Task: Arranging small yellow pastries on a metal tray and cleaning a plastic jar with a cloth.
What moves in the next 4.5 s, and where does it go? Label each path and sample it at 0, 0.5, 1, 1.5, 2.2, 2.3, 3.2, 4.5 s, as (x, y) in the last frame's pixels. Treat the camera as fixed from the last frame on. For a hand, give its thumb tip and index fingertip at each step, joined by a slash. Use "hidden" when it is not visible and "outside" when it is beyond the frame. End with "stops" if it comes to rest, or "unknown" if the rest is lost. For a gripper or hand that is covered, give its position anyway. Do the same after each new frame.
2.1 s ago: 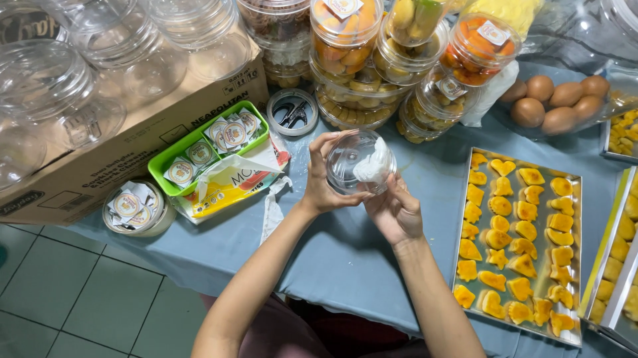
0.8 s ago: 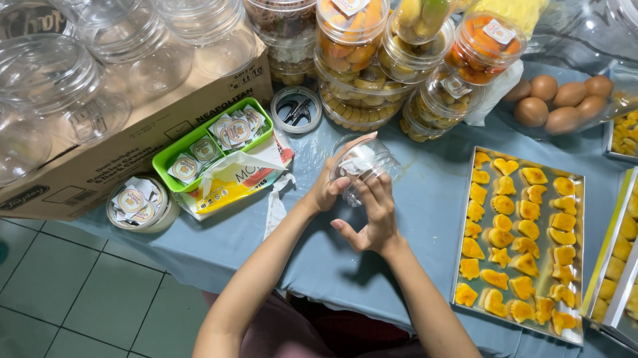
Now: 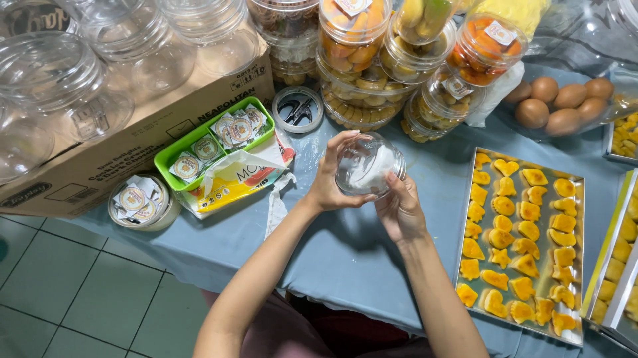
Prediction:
small clear plastic jar: (369, 167) (371, 168) (370, 169) (373, 165) (363, 156) (361, 153) (378, 165) (376, 166)
white wiping cloth: (375, 168) (367, 160) (379, 174) (401, 151) (401, 152) (389, 157) (361, 175) (355, 166)
left hand: (378, 198)/(356, 131) (375, 203)/(362, 132) (382, 204)/(359, 132) (393, 192)/(369, 151) (386, 180)/(336, 134) (385, 184)/(340, 133) (362, 169)/(376, 150) (372, 192)/(371, 137)
right hand: (388, 171)/(376, 165) (383, 188)/(371, 161) (393, 164)/(372, 174) (390, 169)/(403, 144) (397, 171)/(403, 151) (398, 169)/(396, 156) (363, 186)/(355, 159) (358, 184)/(355, 171)

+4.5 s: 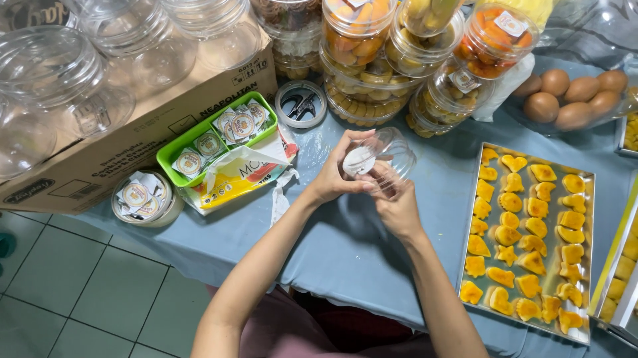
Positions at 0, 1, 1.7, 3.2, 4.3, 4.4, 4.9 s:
white wiping cloth: (359, 161) (361, 155) (372, 148) (379, 170) (430, 146) (439, 139) (366, 152)
left hand: (375, 188)/(374, 131) (375, 179)/(362, 127) (362, 173)/(368, 146) (374, 183)/(370, 118) (392, 194)/(359, 118) (391, 188)/(359, 118) (381, 181)/(343, 116)
right hand: (361, 179)/(358, 167) (352, 188)/(359, 180) (346, 213)/(356, 163) (365, 185)/(368, 177) (435, 147)/(429, 141) (435, 149)/(436, 141) (344, 186)/(347, 159)

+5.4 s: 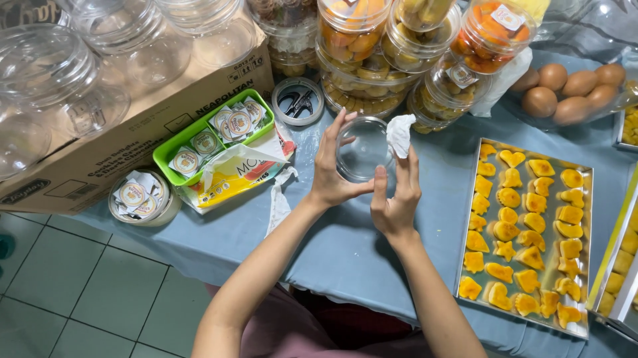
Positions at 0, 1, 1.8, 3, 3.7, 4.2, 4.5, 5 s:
small clear plastic jar: (364, 150) (366, 169) (375, 159) (357, 143) (360, 142) (345, 138) (369, 165) (355, 149)
white wiping cloth: (400, 133) (371, 146) (413, 135) (360, 144) (353, 148) (390, 137) (393, 119) (398, 135)
left hand: (386, 177)/(341, 108) (336, 182)/(359, 116) (376, 197)/(365, 119) (378, 164)/(343, 116) (376, 158)/(342, 115) (367, 157)/(312, 111) (373, 196)/(357, 127) (366, 163)/(340, 119)
right hand: (382, 169)/(395, 140) (402, 155)/(374, 141) (402, 185)/(405, 141) (344, 202)/(359, 154) (336, 199)/(349, 155) (368, 180)/(380, 147) (403, 180)/(395, 137) (361, 212)/(385, 145)

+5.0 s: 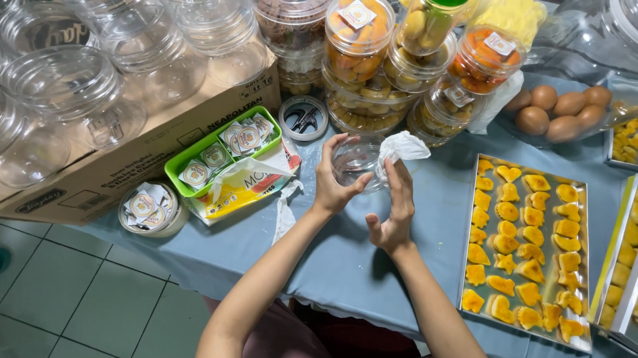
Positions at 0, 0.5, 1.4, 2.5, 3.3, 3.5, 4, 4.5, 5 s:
white wiping cloth: (402, 150) (415, 144) (422, 142) (401, 151) (362, 158) (391, 150) (405, 151) (424, 146) (377, 153)
left hand: (371, 176)/(345, 135) (364, 182)/(346, 137) (374, 188)/(361, 141) (342, 173)/(356, 140) (345, 153)/(369, 136) (329, 151)/(352, 127) (365, 186)/(338, 117) (391, 191)/(357, 142) (381, 186)/(357, 147)
right hand: (367, 223)/(389, 160) (381, 219)/(400, 159) (384, 185)/(410, 156) (382, 193)/(403, 156) (339, 217)/(357, 172) (352, 202)/(378, 158) (365, 198)/(385, 160) (390, 198)/(412, 160) (354, 205)/(368, 165)

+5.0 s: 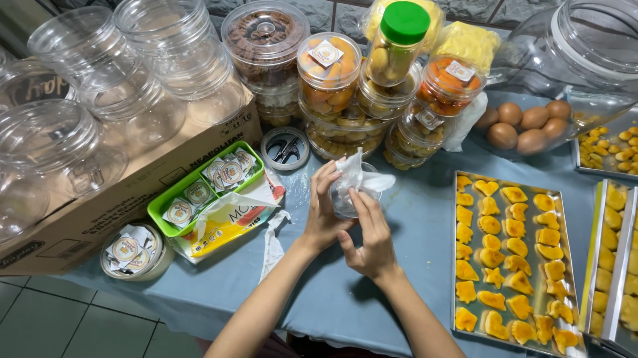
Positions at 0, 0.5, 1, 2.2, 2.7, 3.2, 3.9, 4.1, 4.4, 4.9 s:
small clear plastic jar: (355, 191) (367, 200) (366, 200) (366, 199) (366, 199) (367, 201) stops
white wiping cloth: (359, 179) (372, 189) (361, 188) (367, 189) (369, 190) (368, 192) (363, 203) stops
left hand: (367, 210)/(340, 175) (376, 227)/(366, 190) (367, 222)/(366, 192) (373, 222)/(369, 189) (375, 224)/(372, 191) (371, 226)/(373, 194) stops
right hand: (340, 232)/(352, 191) (332, 225)/(352, 200) (326, 232)/(347, 202) (331, 221)/(359, 198) (332, 221)/(361, 195) (332, 222)/(364, 198) (332, 223)/(355, 213) (328, 224)/(349, 208) (329, 225)/(348, 212) (331, 224)/(348, 216)

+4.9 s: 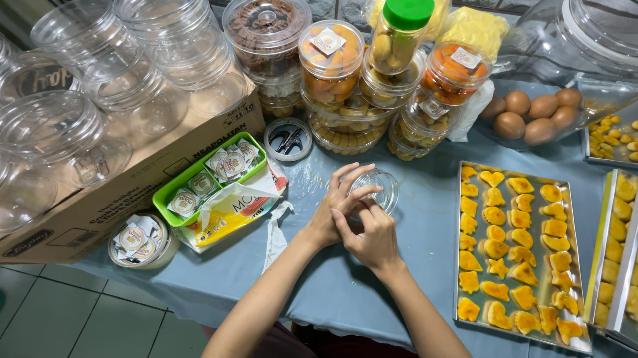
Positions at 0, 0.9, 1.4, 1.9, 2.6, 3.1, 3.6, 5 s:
right hand: (333, 215)/(350, 207) (332, 211)/(360, 204) (332, 209)/(361, 199) (331, 210)/(360, 202) (333, 215)/(355, 205) (330, 213)/(353, 199) (332, 216)/(354, 204) (334, 212)/(357, 199)

